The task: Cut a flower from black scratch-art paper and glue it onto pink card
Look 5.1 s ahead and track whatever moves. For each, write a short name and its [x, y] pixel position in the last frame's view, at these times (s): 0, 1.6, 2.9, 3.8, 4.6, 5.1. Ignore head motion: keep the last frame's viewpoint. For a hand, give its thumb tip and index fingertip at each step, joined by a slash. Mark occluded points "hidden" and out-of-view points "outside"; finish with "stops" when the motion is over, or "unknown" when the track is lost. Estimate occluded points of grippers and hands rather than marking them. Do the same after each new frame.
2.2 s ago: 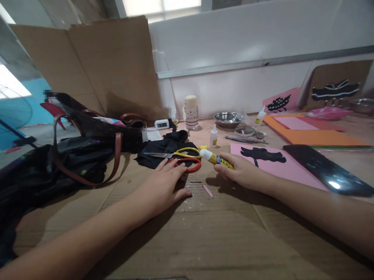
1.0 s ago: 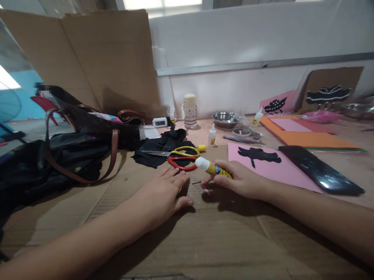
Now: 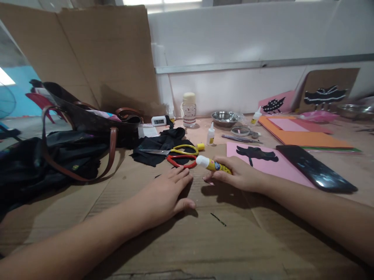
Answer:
yellow glue stick: [213, 166] [212, 164] [211, 163] [212, 159] [213, 162] [216, 158]
left hand: [195, 205]/[193, 178] [216, 222]/[219, 227] [226, 273]/outside [200, 216]/[205, 220] [202, 218]/[205, 222] [205, 221]/[208, 197]
right hand: [209, 175]/[208, 174] [207, 174]/[202, 167] [205, 172]/[205, 171] [209, 169]/[206, 171] [204, 168]/[210, 168] [205, 162]/[210, 165]

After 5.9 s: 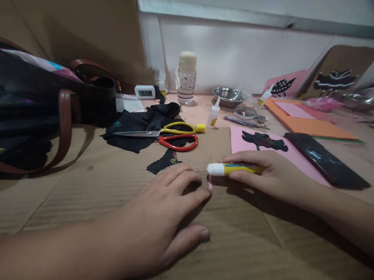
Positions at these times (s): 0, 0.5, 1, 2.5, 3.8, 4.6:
yellow glue stick: [234, 170] [236, 181] [232, 177] [236, 163] [241, 170] [255, 157]
left hand: [208, 232]/[215, 198] [210, 233]/[215, 194] [209, 237]/[215, 196] [204, 231]/[217, 196] [203, 229]/[217, 197] [203, 226]/[215, 194]
right hand: [225, 172]/[218, 166] [225, 184]/[216, 178] [226, 180]/[216, 172] [236, 165]/[228, 165] [233, 175]/[225, 167] [242, 163]/[239, 147]

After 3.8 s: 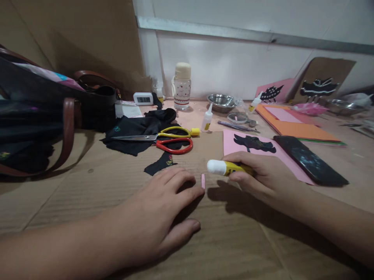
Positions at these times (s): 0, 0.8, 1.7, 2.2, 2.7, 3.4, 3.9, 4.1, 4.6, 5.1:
yellow glue stick: [230, 169] [240, 156] [224, 151] [215, 164] [221, 156] [214, 163] [217, 159] [215, 160] [216, 148] [217, 146]
left hand: [196, 223]/[209, 194] [196, 221]/[208, 191] [197, 220]/[206, 195] [196, 218]/[206, 195] [197, 219]/[206, 195] [197, 218]/[205, 195] [197, 218]/[206, 196] [197, 218]/[206, 196] [193, 216]/[204, 194] [195, 217]/[202, 199]
right hand: [223, 173]/[216, 167] [230, 163]/[227, 148] [205, 142]/[216, 147] [198, 159]/[209, 159] [200, 149]/[217, 153] [197, 156]/[209, 157] [199, 153]/[212, 156] [196, 156]/[209, 157] [201, 156]/[199, 140] [212, 147]/[206, 135]

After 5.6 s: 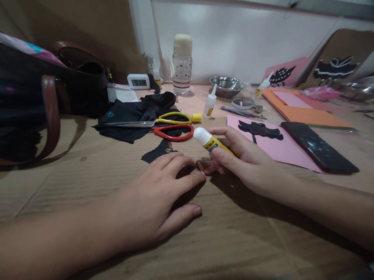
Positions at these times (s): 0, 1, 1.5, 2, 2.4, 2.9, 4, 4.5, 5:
yellow glue stick: [214, 145] [211, 146] [218, 138] [213, 133] [217, 141] [217, 143] [219, 144] [225, 154] [219, 155]
left hand: [198, 206]/[207, 182] [197, 205]/[204, 181] [196, 201]/[200, 184] [195, 203]/[206, 181] [195, 202]/[207, 181] [195, 201]/[208, 182] stops
right hand: [209, 148]/[202, 136] [207, 149]/[201, 138] [216, 133]/[213, 125] [209, 136]/[203, 127] [213, 130]/[212, 150] [211, 131]/[211, 149] [215, 146]/[205, 124] [206, 151]/[207, 156] [197, 161]/[200, 159]

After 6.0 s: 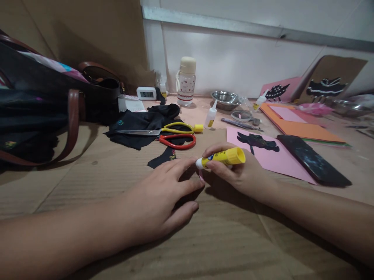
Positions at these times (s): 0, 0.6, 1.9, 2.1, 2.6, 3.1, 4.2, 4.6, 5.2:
left hand: [194, 203]/[207, 187] [193, 203]/[204, 186] [193, 201]/[204, 191] [191, 197]/[198, 180] [194, 198]/[202, 171] [196, 198]/[203, 171] [194, 196]/[198, 172] stops
right hand: [202, 164]/[200, 160] [205, 156]/[206, 161] [202, 164]/[200, 164] [203, 164]/[202, 164] [203, 164]/[203, 167] [203, 166]/[205, 169] [203, 167]/[202, 168] [203, 163]/[206, 169] [201, 167]/[202, 167]

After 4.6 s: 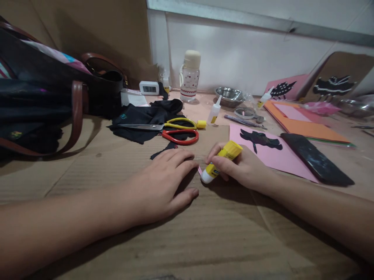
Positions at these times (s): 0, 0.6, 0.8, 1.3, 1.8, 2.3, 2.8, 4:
yellow glue stick: [221, 162] [220, 158] [221, 161] [228, 154] [220, 161] [225, 154] [221, 164] [221, 162]
right hand: [207, 158]/[209, 164] [204, 162]/[205, 162] [205, 165]/[205, 165] [214, 149]/[216, 158] [204, 167]/[204, 166] [213, 150]/[213, 159] [204, 170]/[203, 167] [204, 168]/[204, 168]

